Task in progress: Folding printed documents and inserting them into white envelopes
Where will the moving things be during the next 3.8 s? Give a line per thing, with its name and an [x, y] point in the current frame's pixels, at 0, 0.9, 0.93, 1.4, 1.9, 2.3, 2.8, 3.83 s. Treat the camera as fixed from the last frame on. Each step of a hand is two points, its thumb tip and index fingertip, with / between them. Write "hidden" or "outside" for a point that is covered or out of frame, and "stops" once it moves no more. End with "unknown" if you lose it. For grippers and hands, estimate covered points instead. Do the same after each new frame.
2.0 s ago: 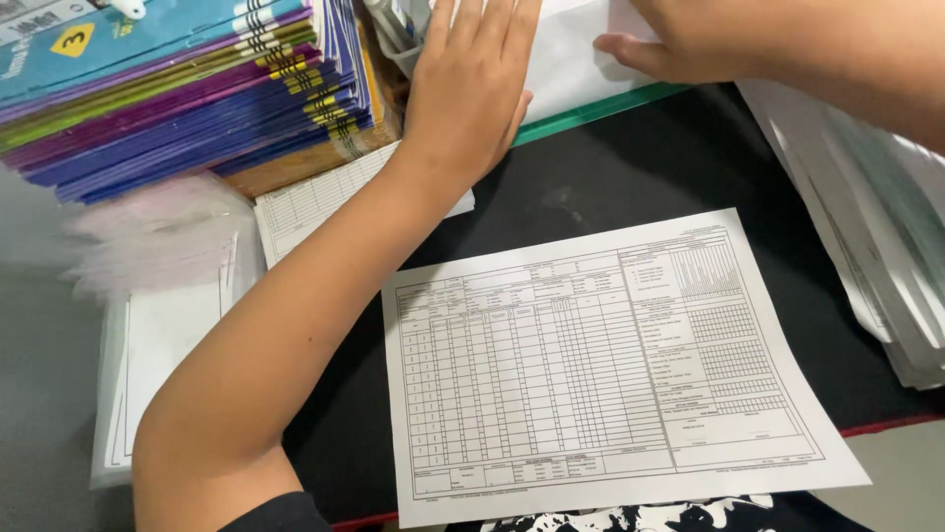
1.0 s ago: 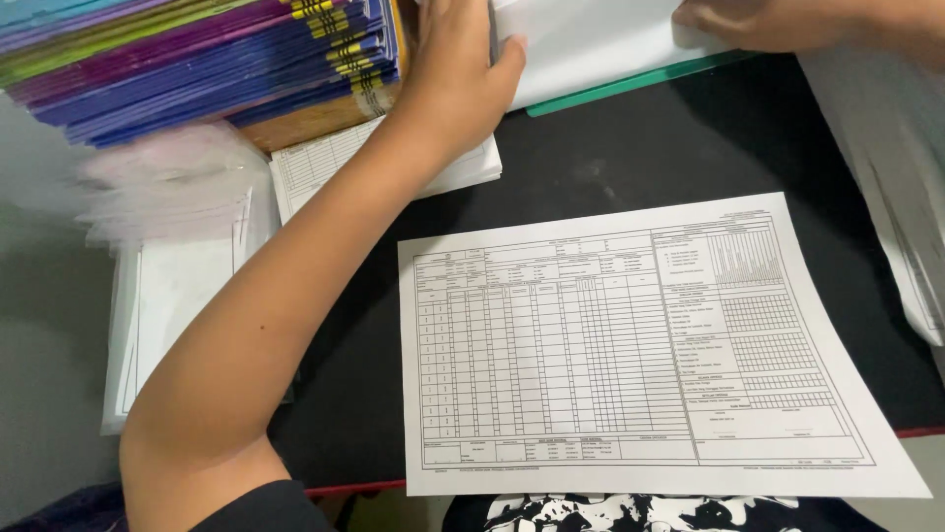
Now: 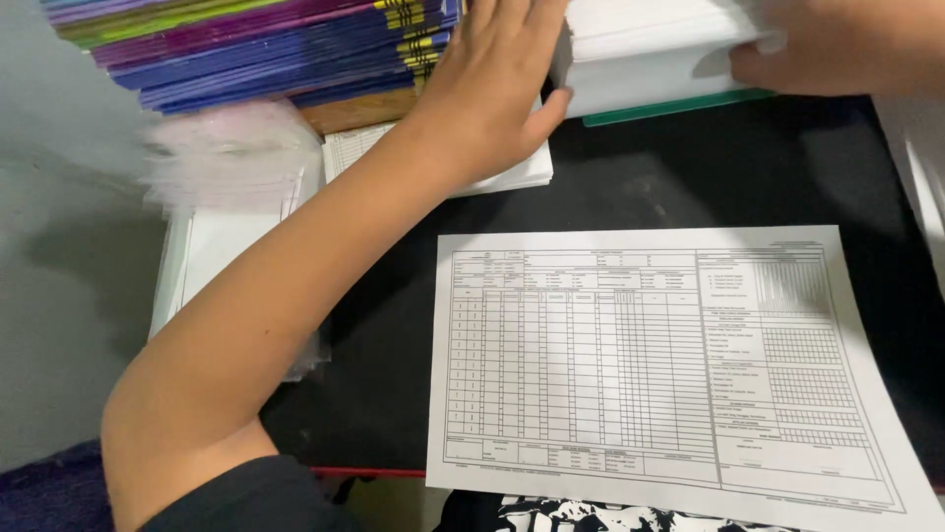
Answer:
thick stack of white envelopes: [672, 47] [697, 97] [697, 97] [695, 96] [702, 102] [718, 124] [718, 124] [708, 108]
bundle of folded printed forms: [436, 160] [447, 131] [446, 131] [447, 127] [502, 46] [651, 79] [646, 64] [445, 193]
left hand: [559, 84]/outside [440, 139]/[484, 141] [441, 131]/[489, 145] [435, 134]/[487, 122] outside [641, 89]/[696, 75] [633, 56]/[665, 56] [507, 269]/[486, 170]
right hand: [731, 61]/[738, 4] [740, 147]/[690, 70] [741, 148]/[690, 72] [749, 132]/[696, 72] [672, 232]/[685, 69] [729, 249]/[726, 117] [753, 228]/[734, 116] [752, 193]/[713, 83]

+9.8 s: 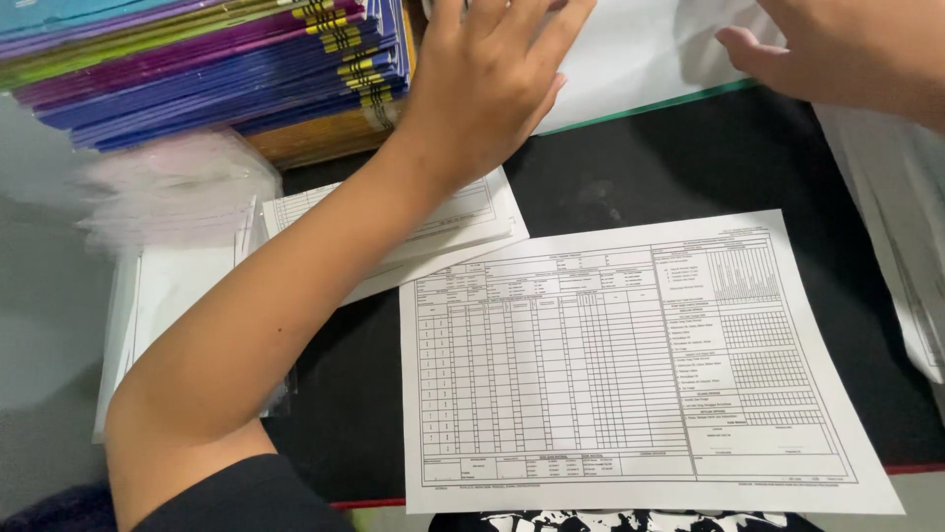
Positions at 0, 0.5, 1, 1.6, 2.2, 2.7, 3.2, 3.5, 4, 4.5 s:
thick stack of white envelopes: [642, 52] [658, 15] stops
small bunch of white envelopes: hidden hidden [641, 52] [644, 166] [652, 168] [663, 158] [665, 152] [667, 167] [673, 168] [675, 171]
left hand: [559, 69]/outside [556, 96]/[580, 4] [554, 70]/[578, 42] [581, 203]/[572, 163] [547, 138]/[555, 144] [549, 70]/[577, 77] [610, 53]/[603, 56] [606, 68]/[603, 66] [597, 158]/[603, 109] [631, 256]/[625, 171]

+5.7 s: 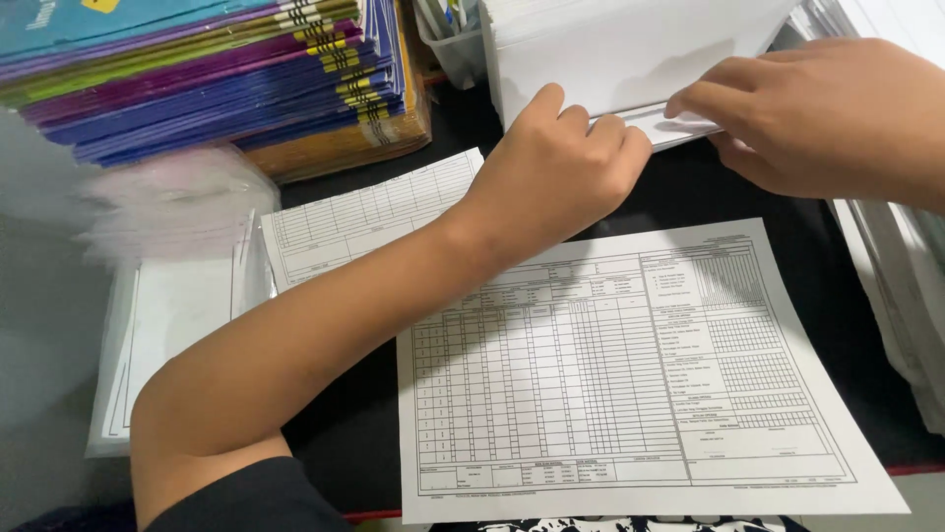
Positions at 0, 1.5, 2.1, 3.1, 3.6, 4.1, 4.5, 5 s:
small bunch of white envelopes: [650, 130] [653, 164] [661, 156] [668, 172] [657, 160] [660, 160] [660, 159] [672, 144]
left hand: [561, 137]/[591, 172] [532, 130]/[553, 149] [568, 87]/[580, 85] [623, 256]/[640, 118] [638, 243]/[614, 147] [617, 239]/[606, 183] [610, 209]/[617, 190] [644, 168]/[649, 168]
right hand: [726, 138]/[692, 107] [708, 192]/[692, 161] [677, 193]/[680, 116] [700, 197]/[679, 83] [736, 208]/[691, 145] [764, 231]/[687, 129] [777, 229]/[692, 128] [780, 167]/[715, 115]

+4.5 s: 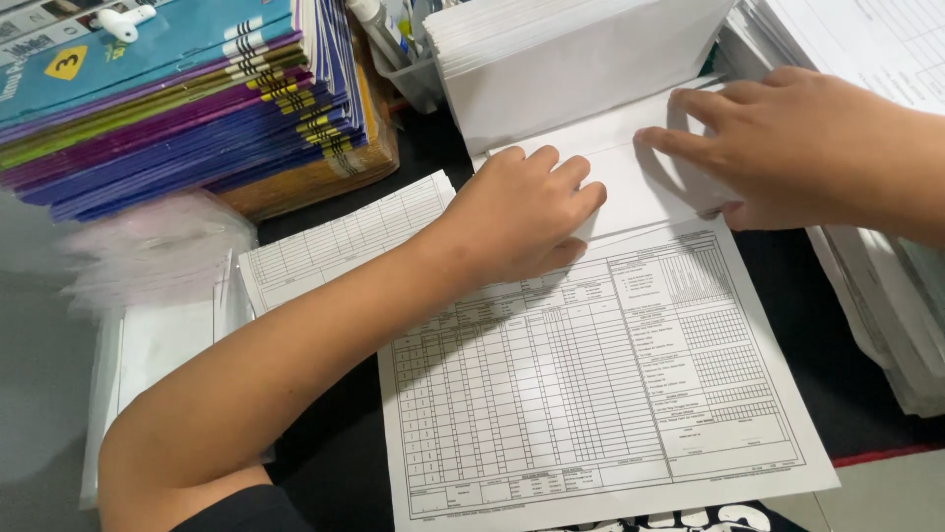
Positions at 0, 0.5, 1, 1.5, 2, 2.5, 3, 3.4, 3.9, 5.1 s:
small bunch of white envelopes: [613, 170] [622, 156] [618, 174] [631, 188] [628, 184] [625, 190] [675, 108] stops
white envelope with patterned flap: hidden hidden hidden hidden hidden hidden hidden [617, 74] [628, 162] [614, 177]
left hand: [570, 222]/[575, 203] [593, 182]/[598, 182] [597, 247]/[646, 172] [602, 262]/[591, 129] [580, 270]/[592, 128] [585, 269]/[588, 151] [527, 72]/[555, 56] [536, 77]/[568, 78] [571, 178]/[561, 175] [517, 121]/[539, 134]
right hand: [737, 227]/[643, 136] [731, 167]/[662, 123] [720, 242]/[657, 143] [723, 254]/[627, 110] [715, 237]/[654, 110] [715, 234]/[654, 107] [687, 208]/[656, 119] [691, 154]/[679, 65] [732, 158]/[701, 144] [670, 211]/[635, 126]

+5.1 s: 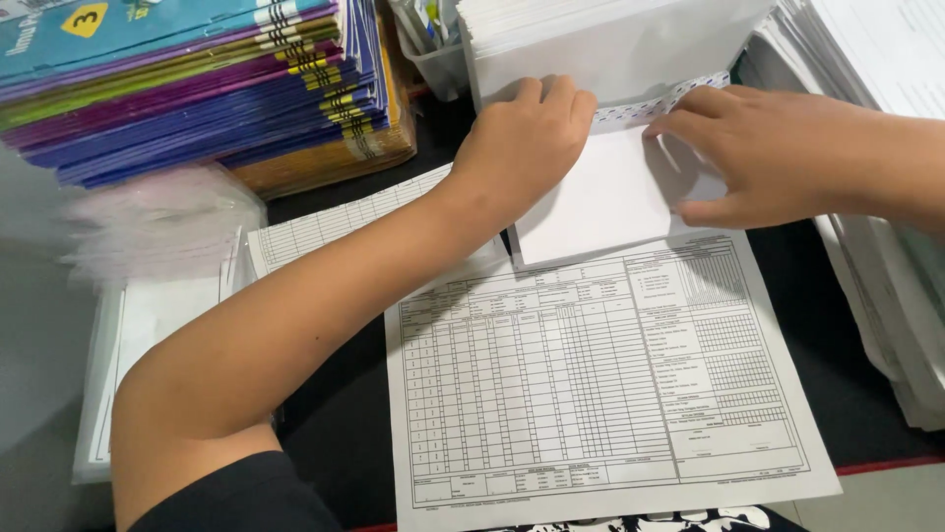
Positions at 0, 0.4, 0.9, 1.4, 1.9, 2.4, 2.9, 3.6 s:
white envelope with patterned flap: [628, 174] [638, 183] [651, 194] [663, 202] [664, 198] [668, 197] [660, 185] [639, 180]
left hand: [535, 113]/[556, 127] [554, 135]/[567, 143] [615, 212]/[580, 157] [601, 192]/[626, 153] [599, 268]/[659, 148] [580, 259]/[646, 154] [578, 261]/[633, 146] [612, 267]/[621, 145]
right hand: [681, 211]/[650, 125] [681, 228]/[665, 144] [689, 236]/[673, 166] [683, 206]/[737, 191] [692, 202]/[727, 197] [691, 191]/[738, 185] [685, 139]/[683, 147] [716, 237]/[676, 159]

